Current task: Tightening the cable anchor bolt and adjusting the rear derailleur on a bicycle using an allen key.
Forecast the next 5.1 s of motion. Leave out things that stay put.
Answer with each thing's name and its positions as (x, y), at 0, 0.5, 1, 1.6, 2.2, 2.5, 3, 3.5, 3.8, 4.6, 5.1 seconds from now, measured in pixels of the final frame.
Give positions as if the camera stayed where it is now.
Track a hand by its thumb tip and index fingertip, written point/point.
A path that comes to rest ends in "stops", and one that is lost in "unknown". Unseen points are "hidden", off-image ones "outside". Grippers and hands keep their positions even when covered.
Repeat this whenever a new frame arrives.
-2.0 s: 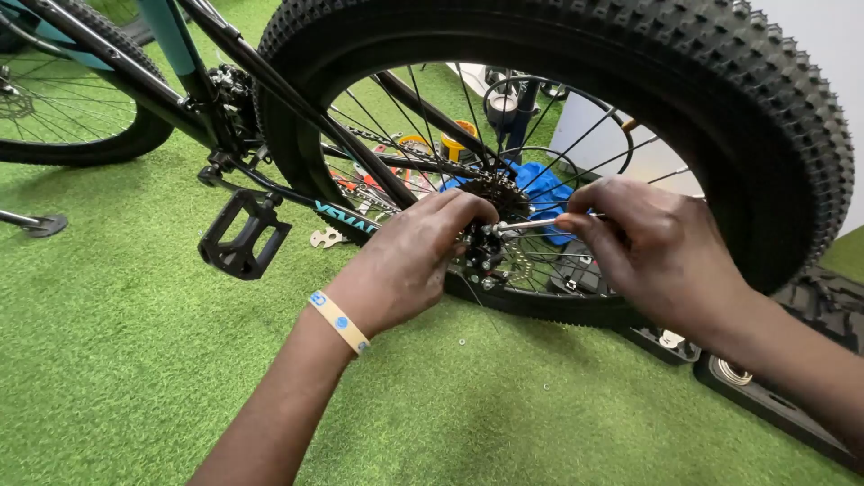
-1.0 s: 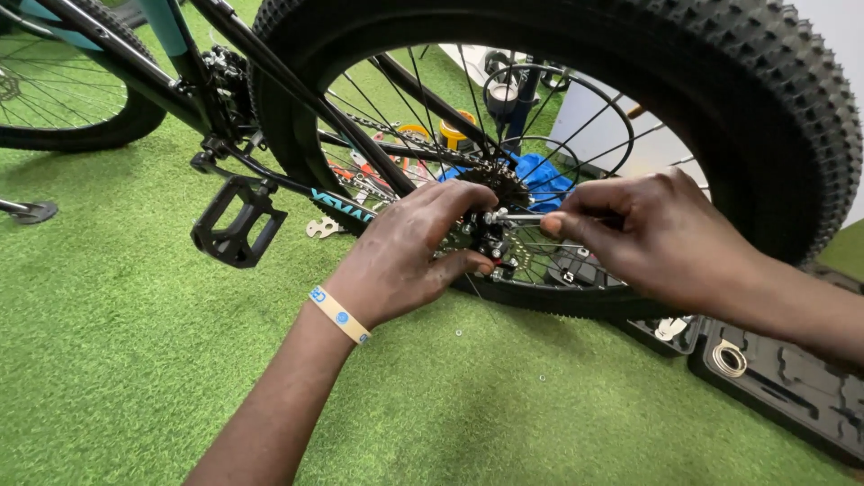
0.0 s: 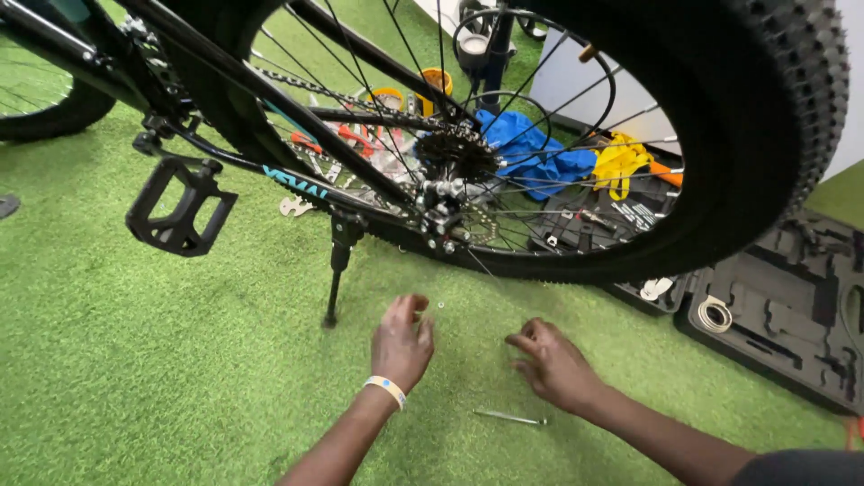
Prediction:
black disc brake caliper: (440, 216) (440, 216) (440, 216) (440, 216) (440, 216) (440, 216) (440, 216) (454, 212) stops
small silver washer: (440, 305) (440, 305) (441, 311) (468, 307) (487, 316) (484, 318) (425, 259) (431, 267) (432, 271) (442, 260) (444, 256)
small silver washer: (503, 352) (504, 350) (504, 349) (484, 327) (496, 316) (496, 326) hidden hidden hidden hidden hidden
left hand: (429, 319)/(428, 309) (418, 326)/(430, 312) (429, 322)/(437, 309) (470, 306)/(466, 306) (487, 322)/(485, 309) (483, 323)/(481, 314) (425, 270)/(426, 260) (435, 273)/(438, 264) (441, 275)/(439, 266) (444, 261)/(443, 249) (445, 256)/(444, 245)
right hand: (514, 363)/(507, 343) (532, 367)/(530, 366) (506, 351)/(504, 351) (490, 333)/(481, 321) (500, 321)/(499, 313) (503, 325)/(499, 324) (523, 246)/(516, 241) (478, 268)/(477, 255) (466, 272)/(465, 237) (476, 256)/(467, 245) (477, 258)/(467, 246)

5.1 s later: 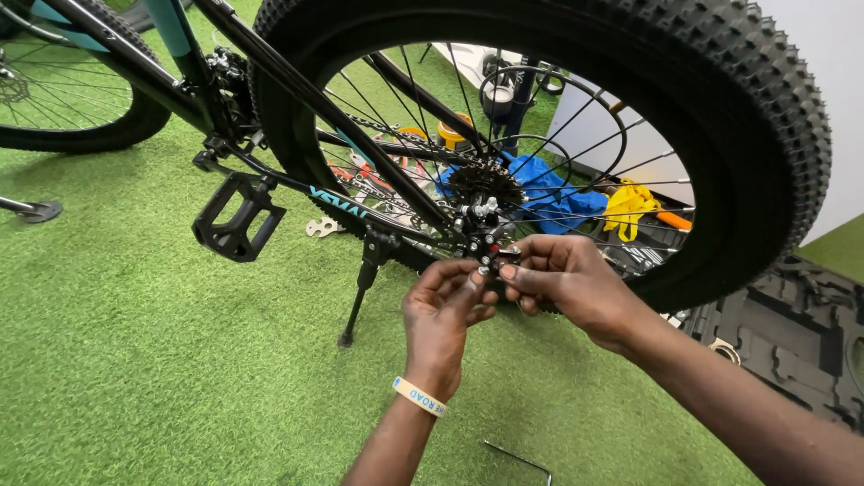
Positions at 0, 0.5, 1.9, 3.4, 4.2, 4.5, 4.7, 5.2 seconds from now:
right hand: (508, 277)/(498, 267) (506, 293)/(507, 279) (492, 288)/(510, 263) (514, 277)/(509, 266) stops

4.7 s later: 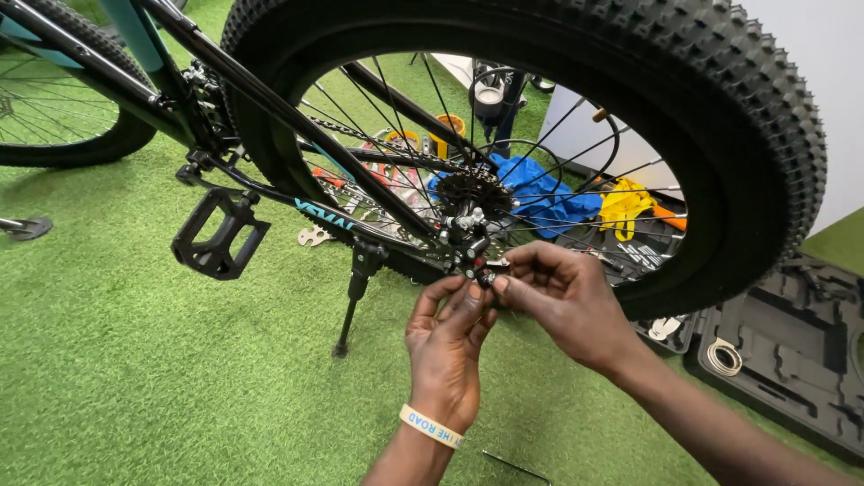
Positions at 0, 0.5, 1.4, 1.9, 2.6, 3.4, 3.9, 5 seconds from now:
black disc brake caliper: (474, 252) (471, 252) (454, 261) (442, 243) (445, 240) (440, 238) (443, 234) (477, 313)
left hand: (480, 294)/(456, 280) (479, 292)/(456, 279) (432, 297)/(427, 284) (410, 271)/(399, 250) (420, 267)/(403, 246) (403, 252)/(395, 236) (405, 235)/(397, 220) (444, 321)/(436, 306)
right hand: (497, 291)/(498, 272) (498, 288)/(497, 264) (457, 316)/(466, 316) (441, 305)/(442, 308) (473, 223)/(478, 239) (462, 217)/(479, 236) (473, 235)/(476, 237) (509, 318)/(509, 315)

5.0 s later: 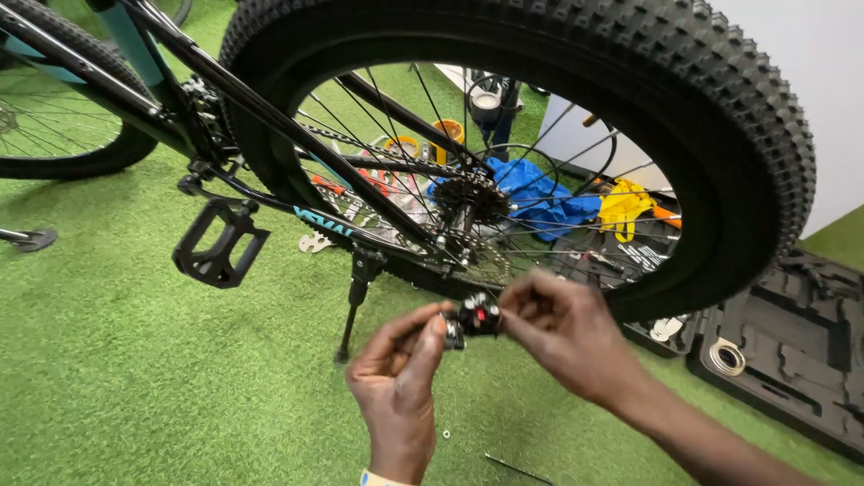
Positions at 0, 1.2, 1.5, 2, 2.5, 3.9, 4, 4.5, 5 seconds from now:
black disc brake caliper: (473, 319) (524, 326) (537, 320) (529, 328) (513, 344) (512, 351) (510, 354) (494, 377) (487, 385)
left hand: (440, 327)/(431, 312) (490, 324)/(493, 317) (502, 314)/(507, 306) (493, 323)/(496, 316) (476, 340)/(480, 330) (476, 346)/(480, 338) (474, 349)/(479, 340) (461, 375)/(461, 367) (453, 383)/(454, 374)
right hand: (505, 323)/(505, 320) (585, 294)/(576, 273) (533, 281)/(536, 278) (531, 287)/(534, 271) (533, 284)/(532, 270) (531, 282)/(530, 268) (537, 283)/(542, 259) (546, 413)/(549, 411) (531, 385)/(515, 380)

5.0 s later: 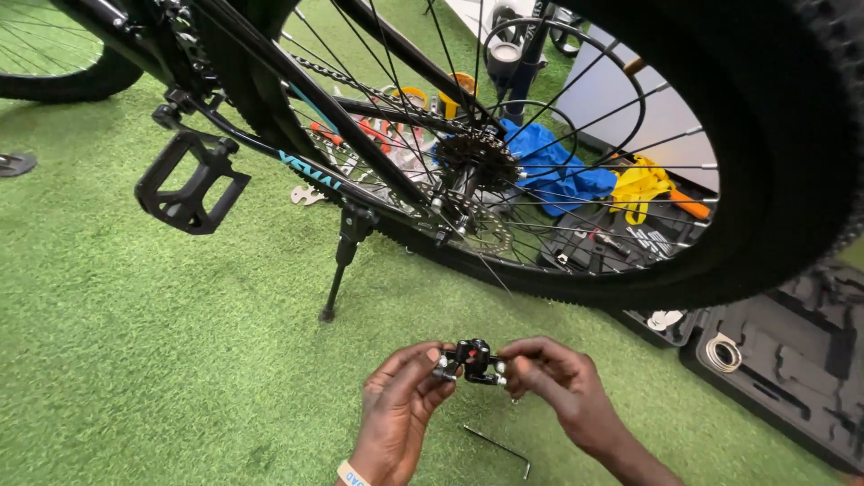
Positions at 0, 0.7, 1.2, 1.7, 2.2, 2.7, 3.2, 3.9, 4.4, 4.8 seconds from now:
black disc brake caliper: (471, 362) (482, 380) (481, 381) (483, 375) (488, 382) (485, 379) (524, 293) (501, 206) (502, 212) (500, 214)
left hand: (435, 357)/(437, 347) (446, 385)/(445, 367) (443, 381)/(448, 364) (457, 388)/(452, 351) (461, 392)/(451, 360) (460, 392)/(448, 366) (504, 291)/(497, 272) (483, 170)/(483, 168) (490, 178)/(485, 183) (482, 189)/(480, 204)
right hand: (517, 367)/(501, 359) (520, 392)/(517, 368) (513, 396)/(499, 372) (512, 390)/(505, 368) (523, 395)/(521, 372) (518, 390)/(514, 369) (558, 310)/(546, 285) (527, 230)/(512, 218) (525, 238)/(520, 228) (522, 237)/(518, 230)

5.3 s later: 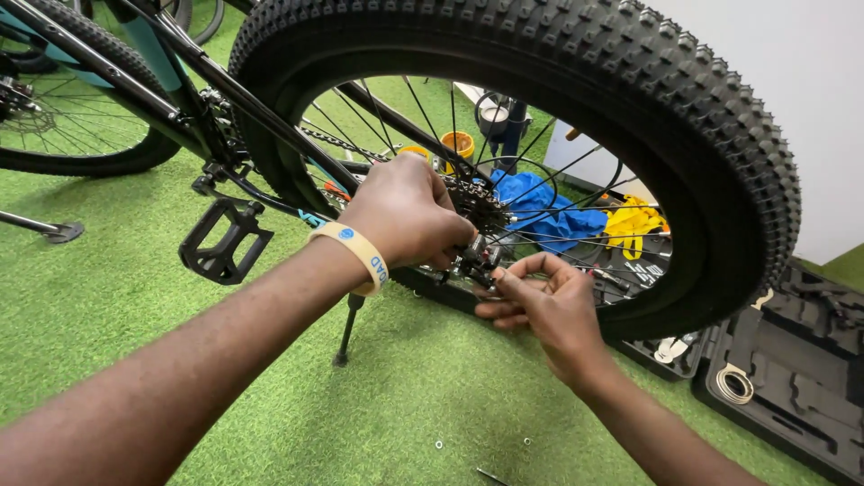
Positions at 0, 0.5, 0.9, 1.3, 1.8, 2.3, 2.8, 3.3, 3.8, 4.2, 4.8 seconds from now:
black disc brake caliper: (478, 262) (475, 262) (480, 259) (465, 255) (458, 252) (452, 250) (451, 243) (450, 249) (453, 250) (455, 250) (466, 261)
left hand: (460, 233)/(459, 247) (453, 233)/(457, 247) (452, 234)/(456, 247) (432, 242)/(450, 249) (434, 258)/(441, 236) (431, 253)/(445, 228) (432, 247)/(440, 230) (427, 255)/(437, 234) (431, 244)/(446, 227) (437, 241)/(450, 225) (457, 241)/(454, 232)
right hand: (495, 271)/(505, 275) (483, 279)/(480, 258) (468, 264)/(471, 248) (455, 254)/(454, 249) (446, 249)/(445, 248) (442, 252)/(441, 244) (439, 244)/(440, 238) (436, 244)/(446, 244) (445, 257)/(441, 242) (448, 255)/(445, 236) outside/(518, 472)

